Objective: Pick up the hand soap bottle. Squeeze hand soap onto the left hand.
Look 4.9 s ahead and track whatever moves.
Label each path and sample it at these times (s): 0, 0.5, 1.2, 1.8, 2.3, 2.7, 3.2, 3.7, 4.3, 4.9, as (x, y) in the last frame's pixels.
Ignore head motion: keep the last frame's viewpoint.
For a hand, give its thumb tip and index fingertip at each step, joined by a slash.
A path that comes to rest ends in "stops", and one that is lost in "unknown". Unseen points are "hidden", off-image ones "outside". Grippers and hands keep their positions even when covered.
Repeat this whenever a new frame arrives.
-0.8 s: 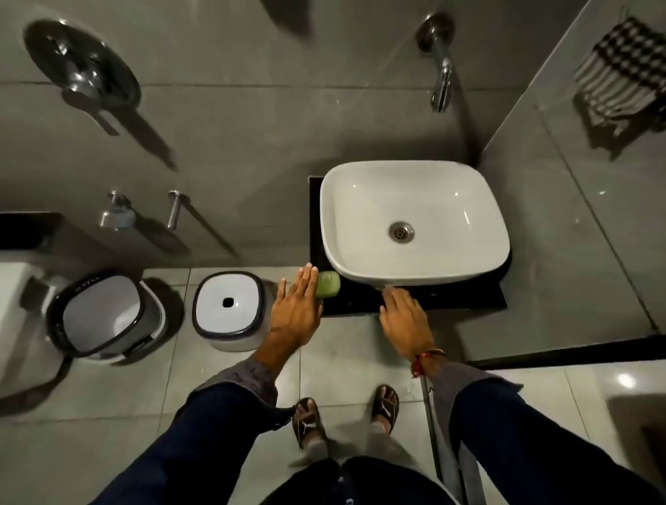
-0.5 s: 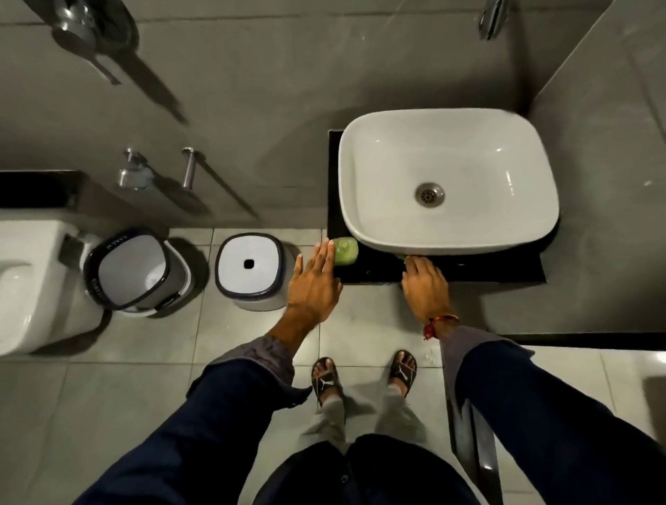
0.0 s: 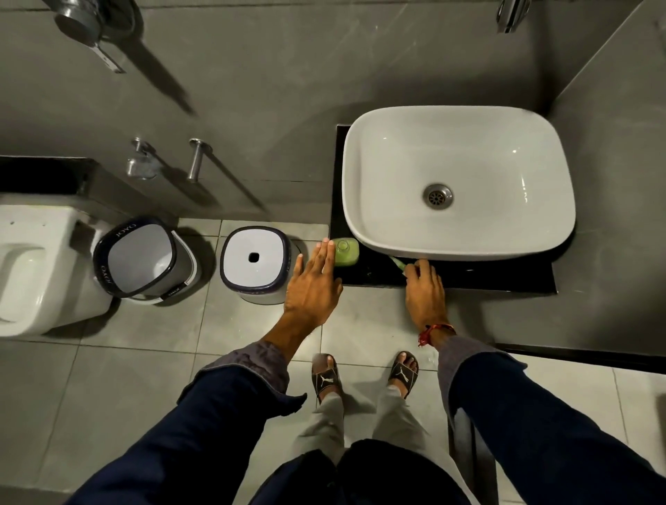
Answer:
pale green soap pump top: (401, 266) (383, 270) (341, 251) (321, 249) (318, 245) (318, 242) (323, 241) (326, 241) stops
left hand: (340, 277)/(329, 241) (339, 277)/(327, 241) (339, 277)/(326, 240) (340, 280)/(326, 242) (345, 283)/(329, 245) stops
right hand: (420, 284)/(413, 274) (399, 278)/(393, 266) (357, 251)/(355, 233) (339, 251)/(343, 237) (326, 248)/(344, 231) (327, 247)/(342, 237) (327, 246)/(347, 241) (327, 240)/(353, 238) (331, 245)/(350, 239) (346, 253)/(356, 235)

